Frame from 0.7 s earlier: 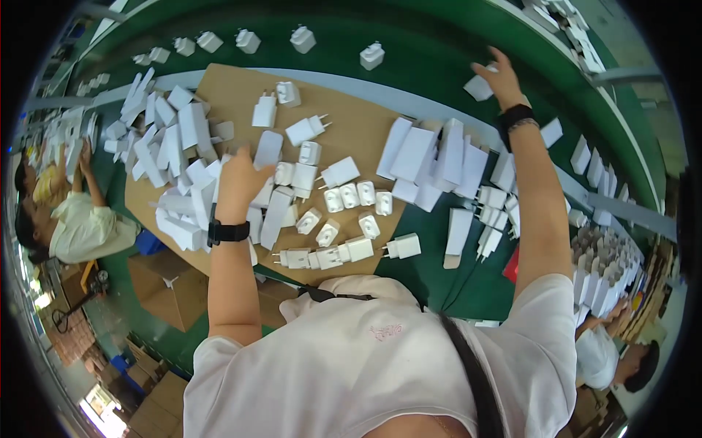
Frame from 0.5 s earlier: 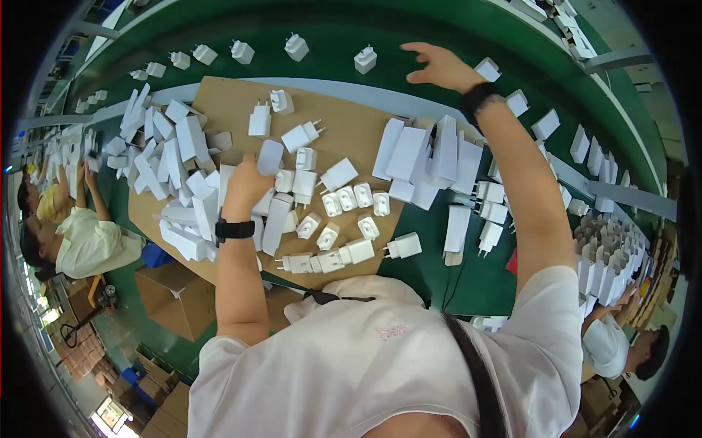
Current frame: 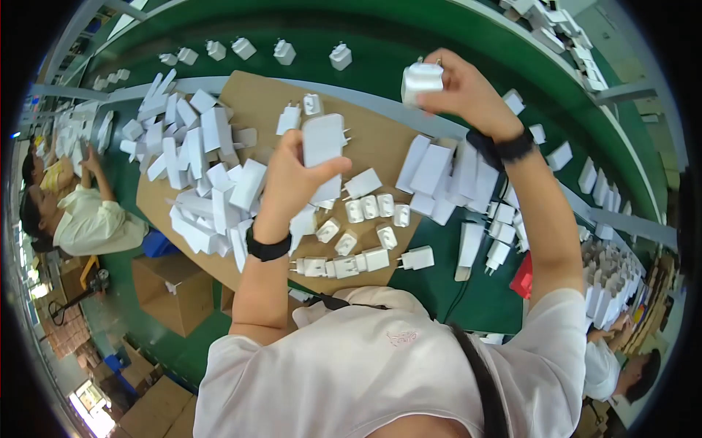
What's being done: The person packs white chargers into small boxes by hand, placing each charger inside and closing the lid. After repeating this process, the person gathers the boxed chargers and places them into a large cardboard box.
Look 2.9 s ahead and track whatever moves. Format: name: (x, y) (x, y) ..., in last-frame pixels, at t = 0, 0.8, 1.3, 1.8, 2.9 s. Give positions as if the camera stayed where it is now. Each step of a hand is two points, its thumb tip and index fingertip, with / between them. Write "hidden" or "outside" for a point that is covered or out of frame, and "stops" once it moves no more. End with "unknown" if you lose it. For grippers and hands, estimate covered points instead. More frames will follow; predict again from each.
small white box: (324, 150) (435, 189) (423, 204) (431, 202) (540, 125)
white charger: (422, 84) (429, 232) (506, 214) (472, 193) hidden
left hand: (345, 161)/(318, 142) (421, 185)/(422, 191) (428, 251)/(419, 194) (443, 242)/(427, 195) (273, 152)/(266, 148)
right hand: (420, 99)/(421, 75) (440, 248)/(444, 217) (505, 226)/(526, 201) (471, 214)/(487, 203) (526, 141)/(529, 125)

